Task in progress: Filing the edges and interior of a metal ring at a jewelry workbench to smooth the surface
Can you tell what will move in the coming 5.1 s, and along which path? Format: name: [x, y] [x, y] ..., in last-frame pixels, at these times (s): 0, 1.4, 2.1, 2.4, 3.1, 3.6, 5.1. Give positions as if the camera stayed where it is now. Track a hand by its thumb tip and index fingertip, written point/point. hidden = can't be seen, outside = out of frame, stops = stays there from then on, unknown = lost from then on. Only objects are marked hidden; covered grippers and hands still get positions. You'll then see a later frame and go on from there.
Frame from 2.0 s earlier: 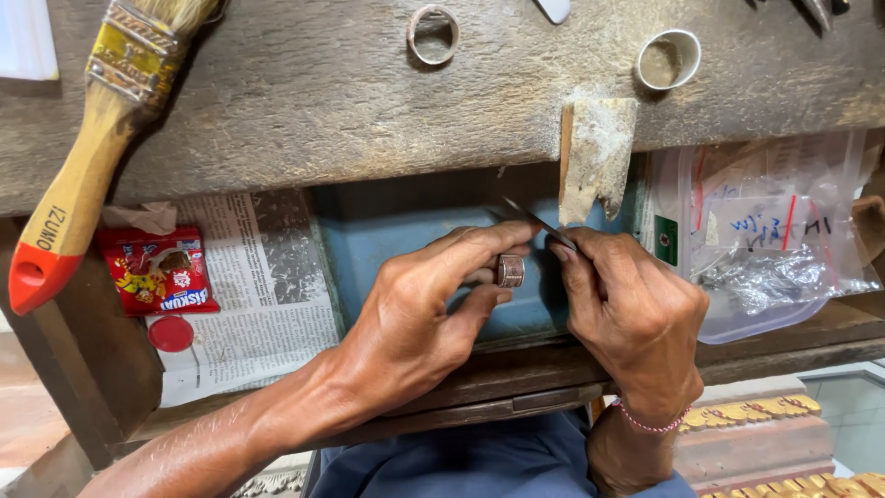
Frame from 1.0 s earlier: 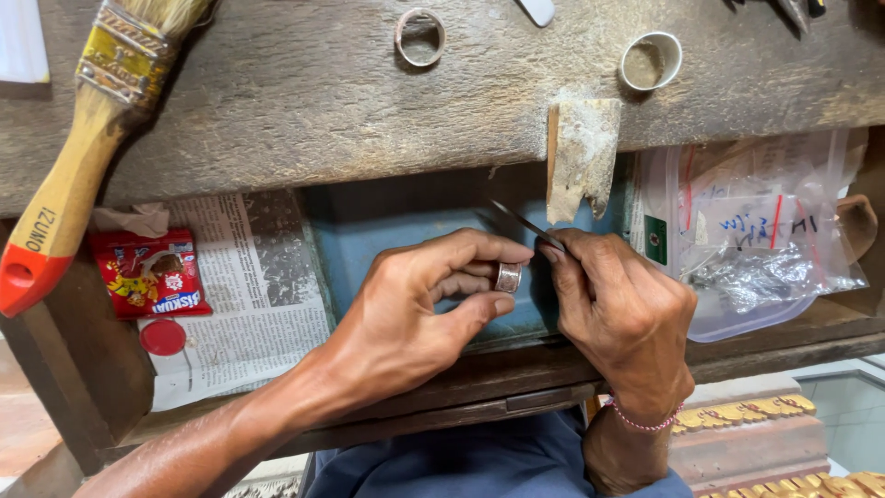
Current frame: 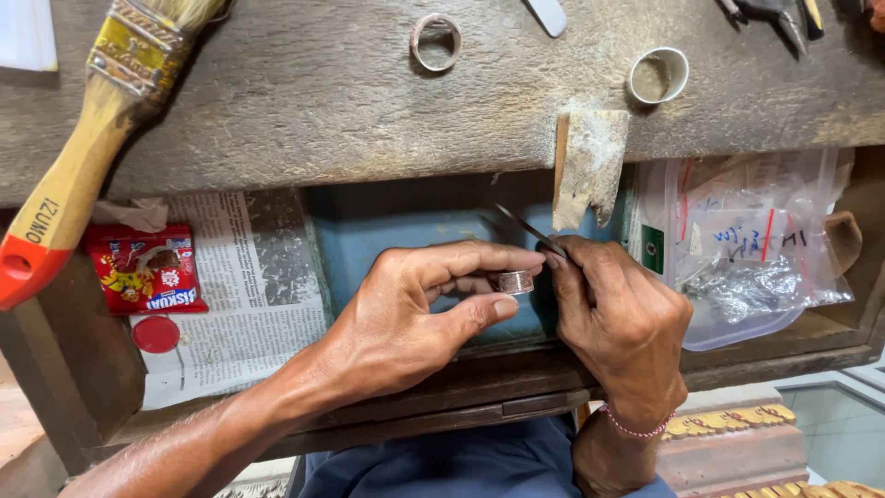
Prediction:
wide patterned silver ring: [514, 282] [500, 266] [502, 276] [502, 294] [528, 282] [529, 292] [525, 294]
needle file with red handle: [546, 241] [546, 239] [552, 242] [528, 305] [547, 294] [530, 306] [540, 249]
left hand: [515, 306]/[542, 266] [494, 266]/[526, 259] [496, 271]/[526, 270] [494, 295]/[518, 274] [510, 296]/[526, 265] [528, 328]/[541, 278] [527, 327]/[544, 280]
right hand: [563, 249]/[560, 248] [565, 249]/[561, 249] [566, 253]/[569, 255] [533, 313]/[529, 279] [540, 303]/[555, 287] [552, 311]/[546, 300] [558, 268]/[560, 260]

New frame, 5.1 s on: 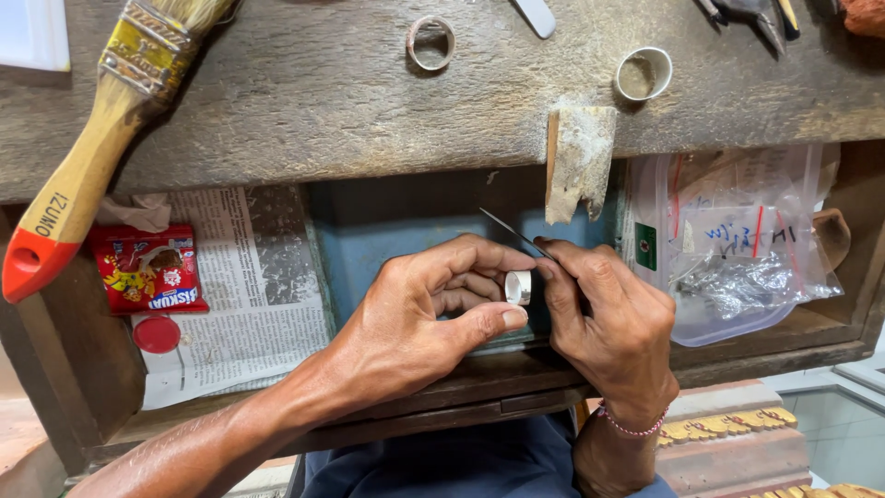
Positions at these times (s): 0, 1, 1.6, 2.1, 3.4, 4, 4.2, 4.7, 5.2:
wide patterned silver ring: [517, 288] [511, 289] [512, 288] [508, 285] [511, 305] [508, 299] [512, 294] [516, 275] [525, 279]
needle file with red handle: [532, 245] [533, 272] [530, 268] [533, 254] [523, 246] [520, 247] [525, 250] [499, 245] [498, 260]
left hand: [519, 320]/[535, 274] [514, 311]/[517, 283] [513, 307]/[514, 277] [499, 305]/[527, 262] [518, 341]/[533, 283] [517, 331]/[534, 290] [518, 323]/[543, 281] [512, 299]/[535, 260] [510, 291]/[539, 273]
right hand: [550, 263]/[552, 255] [543, 284]/[539, 270] [538, 282]/[538, 264] [543, 262]/[545, 257] [549, 257]/[542, 255] [534, 260]/[536, 255] [541, 261]/[535, 257] [539, 263]/[548, 282] [562, 265]/[553, 240]

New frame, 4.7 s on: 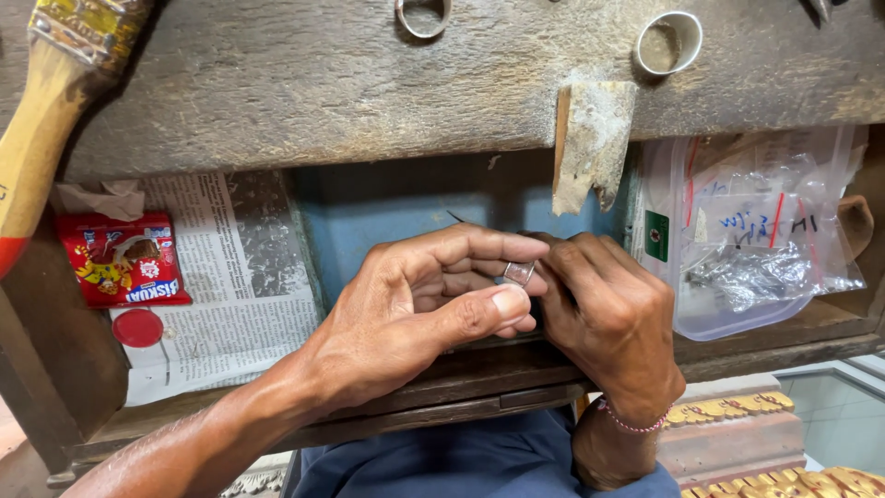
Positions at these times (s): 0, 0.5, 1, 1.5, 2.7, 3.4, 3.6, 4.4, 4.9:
wide patterned silver ring: [519, 274] [529, 280] [527, 344] [492, 352] [464, 287] [468, 297] [468, 302] [478, 319] [477, 322]
needle file with red handle: [501, 237] [496, 252] [491, 268] stops
left hand: [514, 302]/[540, 256] [512, 295]/[544, 271] [527, 496]/[582, 441] outside/[580, 481] [506, 320]/[532, 226] [506, 310]/[521, 232] [492, 312]/[533, 252] [486, 330]/[516, 260] [478, 338]/[496, 279]
right hand: [543, 256]/[552, 276] [568, 261]/[559, 233] [523, 353]/[522, 313] [500, 355]/[495, 321] [552, 259]/[545, 234] [548, 260]/[539, 238] [554, 260]/[540, 239] [541, 261]/[533, 240] [537, 258]/[527, 238]

